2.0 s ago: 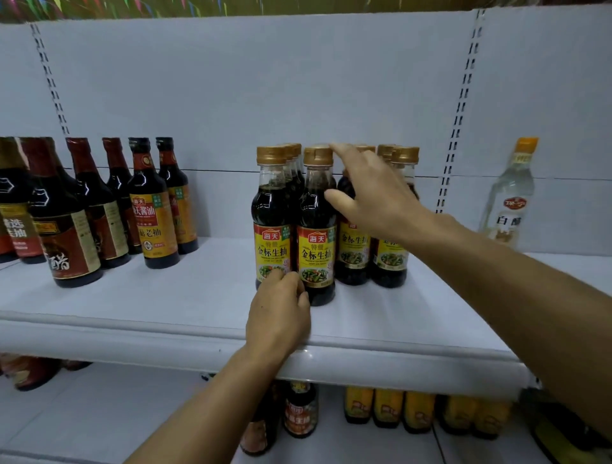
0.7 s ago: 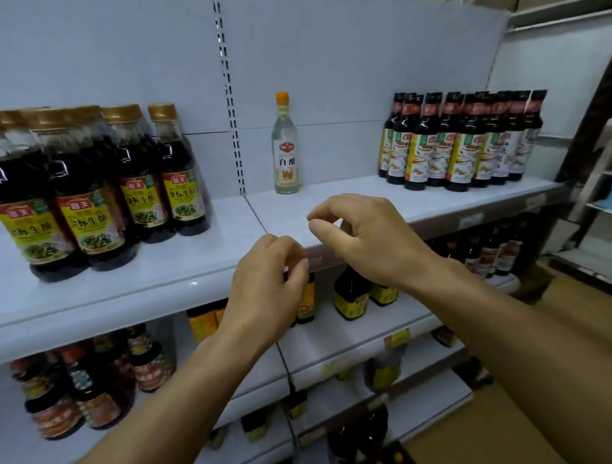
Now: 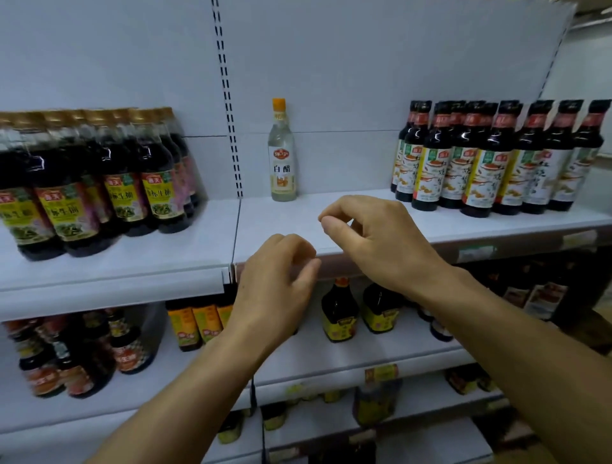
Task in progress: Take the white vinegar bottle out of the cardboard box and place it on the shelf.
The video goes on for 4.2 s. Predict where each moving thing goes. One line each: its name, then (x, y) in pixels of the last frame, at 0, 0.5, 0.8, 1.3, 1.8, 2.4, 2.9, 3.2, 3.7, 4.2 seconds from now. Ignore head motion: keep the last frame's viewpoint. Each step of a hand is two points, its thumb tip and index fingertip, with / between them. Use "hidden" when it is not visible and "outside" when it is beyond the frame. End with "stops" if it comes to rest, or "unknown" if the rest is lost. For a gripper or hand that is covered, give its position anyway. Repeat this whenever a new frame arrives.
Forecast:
left hand: (318, 255)/(317, 251) (304, 263)/(304, 256) (310, 269)/(310, 260) (339, 309)/(344, 289) (336, 359)/(340, 344) (339, 431)/(345, 416) outside outside outside outside
right hand: (327, 217)/(322, 226) (304, 230)/(308, 237) (313, 240)/(316, 249) (341, 286)/(342, 293) (336, 343)/(338, 349) (339, 413)/(340, 414) (355, 459)/(353, 461) outside outside outside

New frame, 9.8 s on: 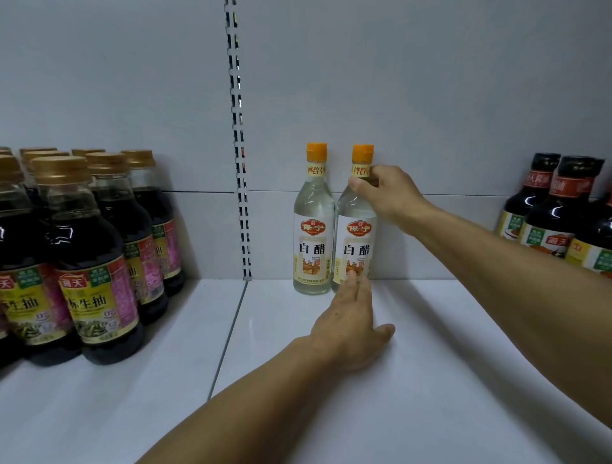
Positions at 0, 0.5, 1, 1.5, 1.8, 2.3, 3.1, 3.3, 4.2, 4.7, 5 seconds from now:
left hand: (391, 321)/(364, 267) (392, 317)/(362, 267) (455, 346)/(412, 292) outside/(544, 383) outside/(607, 450) outside outside outside outside outside outside
right hand: (350, 174)/(351, 182) (357, 182)/(375, 175) (421, 234)/(427, 247) outside/(602, 394) outside outside outside outside outside outside outside

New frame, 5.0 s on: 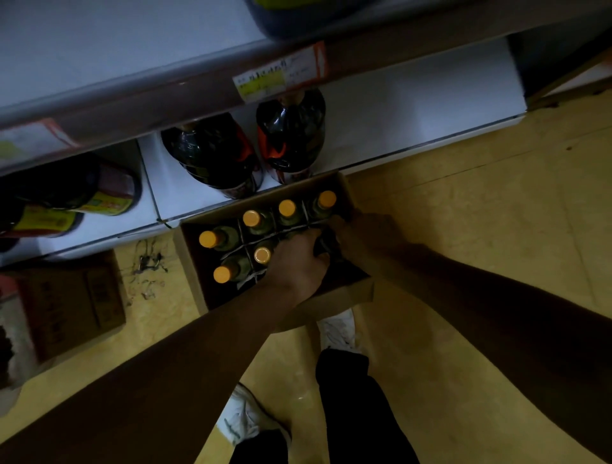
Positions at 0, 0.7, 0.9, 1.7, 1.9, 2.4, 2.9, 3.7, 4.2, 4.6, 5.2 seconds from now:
clear white vinegar bottle with orange cap: (333, 239) (361, 218) (396, 178) hidden hidden hidden hidden hidden hidden hidden hidden
left hand: (325, 251)/(326, 237) (374, 267)/(370, 189) (419, 261)/(415, 121) unknown
right hand: (336, 234)/(329, 212) (360, 216)/(389, 162) unknown

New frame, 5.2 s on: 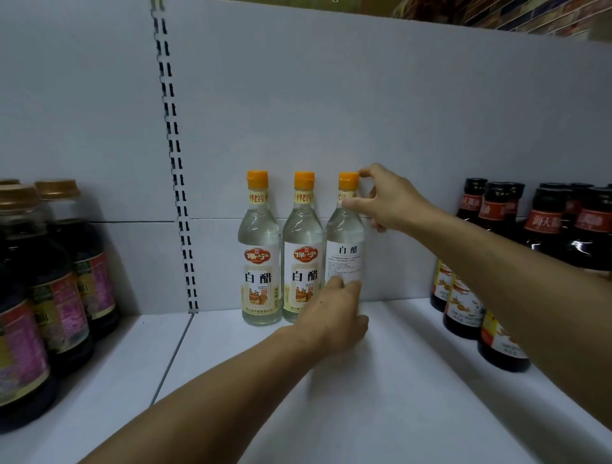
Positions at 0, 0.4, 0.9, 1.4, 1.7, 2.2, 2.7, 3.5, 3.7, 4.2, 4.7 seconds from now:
left hand: (365, 314)/(358, 283) (394, 321)/(379, 284) (529, 427)/(477, 365) outside outside outside outside outside outside outside outside
right hand: (341, 200)/(356, 173) (370, 216)/(385, 185) (493, 302)/(506, 320) outside outside outside outside outside outside outside outside

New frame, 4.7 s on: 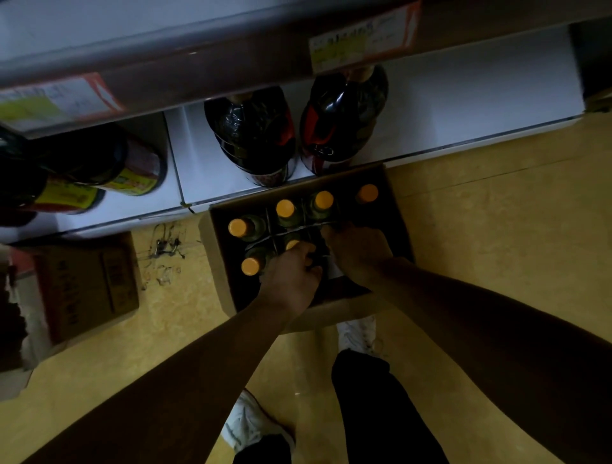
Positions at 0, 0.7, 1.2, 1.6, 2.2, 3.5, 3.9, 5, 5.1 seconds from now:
left hand: (315, 268)/(313, 246) (340, 271)/(331, 225) (406, 350)/(423, 160) unknown
right hand: (329, 246)/(325, 228) (338, 238)/(343, 205) unknown

